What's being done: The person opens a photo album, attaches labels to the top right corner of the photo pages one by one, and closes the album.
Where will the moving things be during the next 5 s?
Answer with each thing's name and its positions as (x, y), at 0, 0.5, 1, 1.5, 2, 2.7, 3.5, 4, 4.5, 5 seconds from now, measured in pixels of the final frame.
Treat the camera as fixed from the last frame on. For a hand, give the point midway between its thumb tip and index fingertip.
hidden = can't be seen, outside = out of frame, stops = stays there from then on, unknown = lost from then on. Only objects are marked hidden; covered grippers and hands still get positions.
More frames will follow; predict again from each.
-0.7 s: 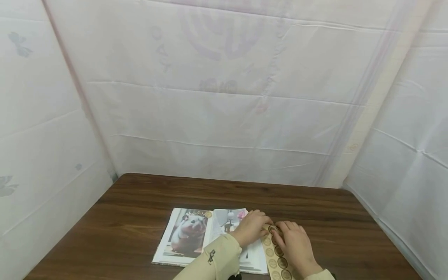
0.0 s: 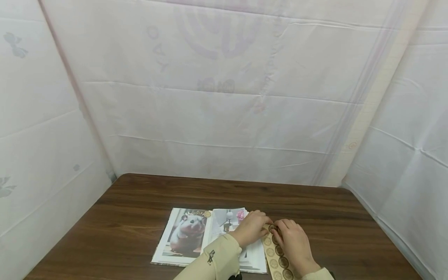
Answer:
left hand: (265, 230) (265, 229) (265, 229) (264, 228) (263, 228) (261, 227) (261, 224) (260, 225) (247, 245) (243, 253)

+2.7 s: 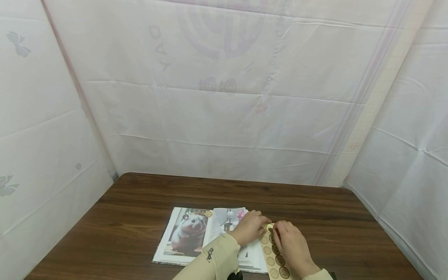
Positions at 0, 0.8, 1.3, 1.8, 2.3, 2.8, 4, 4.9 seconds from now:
round brown sticker: (274, 229) hidden hidden hidden hidden hidden (258, 218) (242, 215)
left hand: (262, 227) (262, 224) (261, 225) (248, 245) (244, 252) (244, 255) stops
right hand: (269, 232) (271, 234) (272, 234) (272, 234) (272, 234) (271, 235) (255, 219) (240, 216)

